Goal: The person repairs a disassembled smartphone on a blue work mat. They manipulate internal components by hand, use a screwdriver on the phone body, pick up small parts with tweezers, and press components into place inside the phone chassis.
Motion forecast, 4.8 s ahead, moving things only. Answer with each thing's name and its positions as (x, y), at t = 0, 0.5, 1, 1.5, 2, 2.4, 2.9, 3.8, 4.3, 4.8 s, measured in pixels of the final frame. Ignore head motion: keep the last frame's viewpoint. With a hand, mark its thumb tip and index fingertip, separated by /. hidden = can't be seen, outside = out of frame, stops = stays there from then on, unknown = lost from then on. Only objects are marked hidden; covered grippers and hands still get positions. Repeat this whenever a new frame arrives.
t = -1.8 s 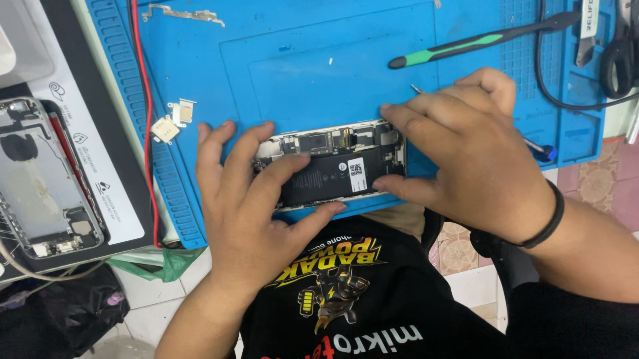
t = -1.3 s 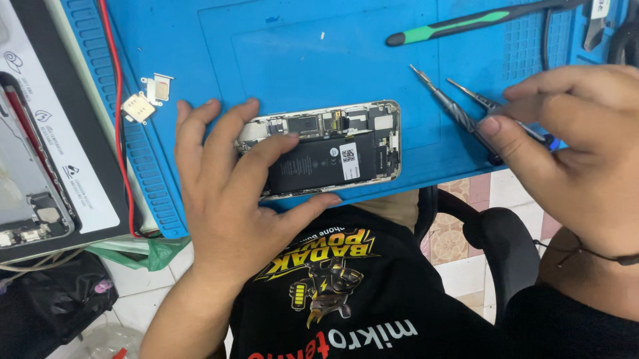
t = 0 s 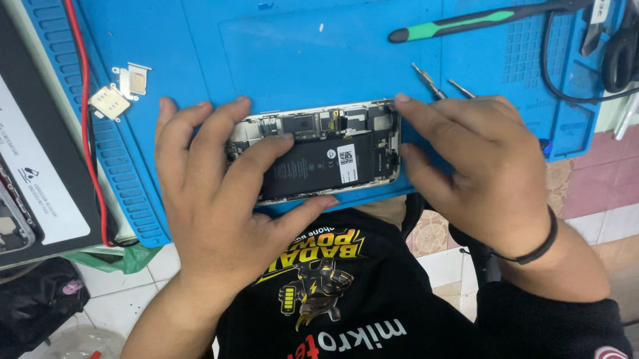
silver precision screwdriver with blue cap: (469, 95) (469, 95) (469, 95) (543, 127) (572, 120) (516, 158) (479, 141) (419, 146) (437, 149) (454, 149)
left hand: (328, 199)/(282, 143) (330, 200)/(286, 144) (337, 204)/(290, 146) (338, 210)/(293, 150) (380, 154)/(385, 105) (396, 107)/(399, 72) (398, 97)/(391, 71) (389, 108)/(382, 76) (375, 124)/(382, 87) (383, 170)/(384, 132)
right hand: (418, 148)/(413, 106) (569, 126)/(582, 106) outside (550, 160)/(566, 140) (580, 144)/(586, 123) (560, 185)/(560, 151) (511, 154)/(508, 132) (458, 176)/(446, 143) (462, 158)/(442, 110) (488, 166)/(487, 142)

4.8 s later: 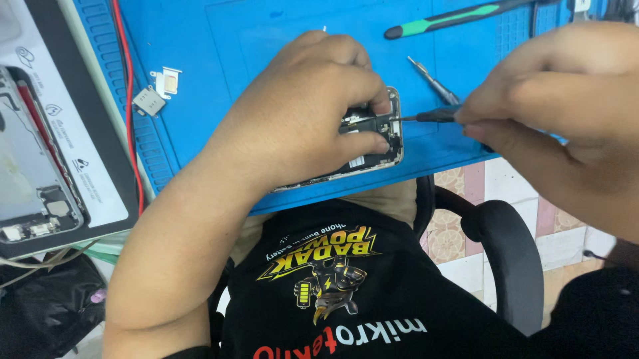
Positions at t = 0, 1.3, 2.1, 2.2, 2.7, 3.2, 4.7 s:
silver precision screwdriver with blue cap: (441, 116) (514, 112) (486, 128) (462, 136) (432, 135) (413, 135) (483, 92)
left hand: (384, 145)/(382, 111) (343, 41)/(330, 19) (365, 100)/(350, 51) (378, 127)/(369, 75) (377, 136)/(369, 94) (377, 137)/(369, 98) (379, 122)/(381, 101)
right hand: (478, 137)/(474, 114) (530, 137)/(545, 106) (493, 138)/(510, 120) (483, 146)/(500, 130) (457, 156)/(464, 139) (457, 158)/(441, 112) (495, 104)/(509, 86)

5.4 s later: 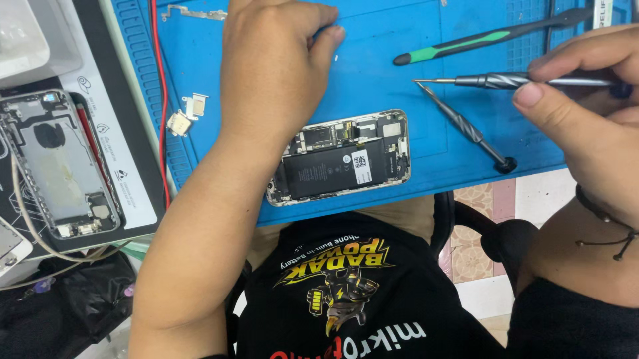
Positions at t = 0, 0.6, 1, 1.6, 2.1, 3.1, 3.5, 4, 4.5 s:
silver precision screwdriver with blue cap: (514, 81) (473, 110) (450, 109) (420, 115) (436, 115) (496, 101) (492, 70) (531, 77) (563, 123)
left hand: (340, 32)/(331, 19) (377, 132)/(378, 88) (373, 141)/(377, 92) (370, 147)/(376, 102) (371, 148)/(374, 104) (372, 146)/(365, 110) (323, 59)/(314, 58) (305, 39)/(298, 16) (300, 22)/(287, 36)
right hand: (526, 96)/(546, 80) (476, 119)/(490, 107) (463, 118)/(474, 107) (443, 130)/(429, 81) (450, 127)/(433, 90) (500, 118)/(514, 94) (503, 89)/(524, 58) (550, 96)/(576, 84) (593, 134)/(599, 129)

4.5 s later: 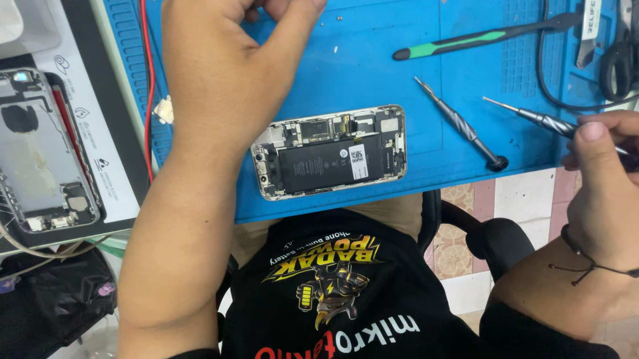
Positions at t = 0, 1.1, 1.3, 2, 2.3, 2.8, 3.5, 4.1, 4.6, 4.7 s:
silver precision screwdriver with blue cap: (554, 124) (494, 101) stops
silver precision screwdriver with black cap: (460, 124) (460, 124) (460, 124) (511, 127) (487, 158) (449, 150) (425, 147) (426, 147) (502, 131) (504, 129)
left hand: (306, 5)/(291, 19) (354, 145)/(368, 93) (350, 140)/(358, 93) (353, 142)/(358, 94) (353, 142)/(358, 94) (352, 144)/(350, 103) (351, 144)/(347, 106) (355, 148)/(351, 103) (356, 141)/(355, 109) (359, 137)/(358, 106)
right hand: (581, 135)/(586, 131) (410, 185)/(415, 152) (441, 160)/(449, 138) (519, 159)/(531, 140) (516, 186)/(517, 154) (474, 169)/(469, 143) (448, 172)/(426, 122) (454, 170)/(433, 126) (505, 149)/(518, 137) (510, 146)/(525, 132)

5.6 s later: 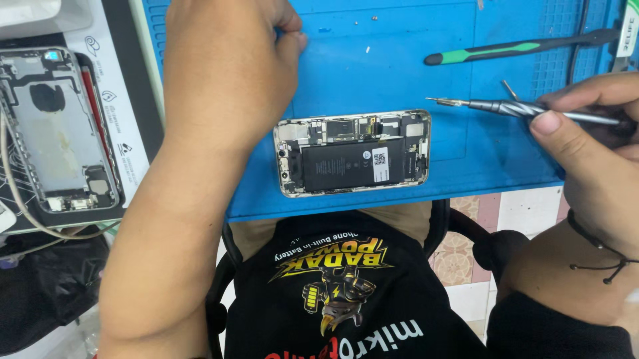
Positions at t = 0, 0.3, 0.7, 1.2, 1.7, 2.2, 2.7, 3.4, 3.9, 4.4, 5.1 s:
silver precision screwdriver with black cap: (524, 110) (536, 118) (512, 164) (475, 161) (459, 188) (448, 191) (450, 195) (452, 201) (509, 179) (512, 154) (515, 187)
left hand: (296, 38)/(291, 31) (297, 44)/(297, 17) (345, 139)/(340, 114) (399, 244)/(419, 175) (396, 236)/(414, 166) (394, 234)/(419, 169) (387, 236)/(416, 172) (398, 251)/(417, 185) (411, 207)/(414, 186) (287, 42)/(283, 36) (369, 200)/(371, 155)
right hand: (539, 124)/(562, 113) (555, 137)/(568, 131) (521, 190)/(533, 172) (489, 176)/(495, 159) (483, 206)/(486, 192) (480, 225)/(475, 199) (478, 223)/(435, 176) (500, 233)/(489, 216) (530, 192)/(536, 170) (525, 168)/(541, 150) (528, 192)/(550, 175)

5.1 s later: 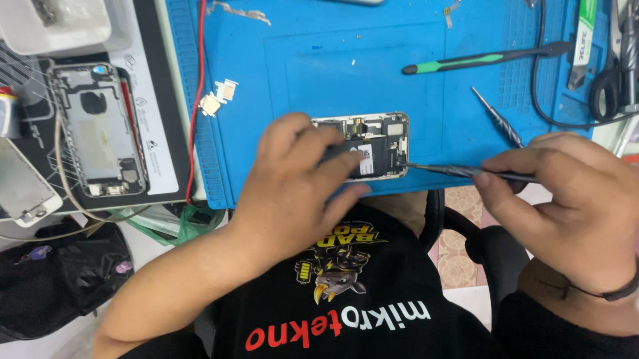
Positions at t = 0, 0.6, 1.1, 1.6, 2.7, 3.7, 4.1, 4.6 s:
silver precision screwdriver with black cap: (469, 173) (423, 178) (409, 180) hidden (452, 177) (473, 163) (494, 157) (460, 151)
left hand: (349, 183)/(349, 146) (373, 220)/(386, 158) (370, 217)/(384, 158) (372, 216)/(388, 159) (380, 221)/(376, 153) (287, 62)/(288, 54) (271, 67)/(270, 57) (359, 190)/(355, 156)
right hand: (480, 177)/(494, 162) (445, 189)/(448, 178) (431, 200)/(437, 187) (445, 219)/(403, 186) (472, 193)/(478, 176) (488, 169)/(506, 155) (510, 166)/(527, 156) (464, 167)/(478, 160)

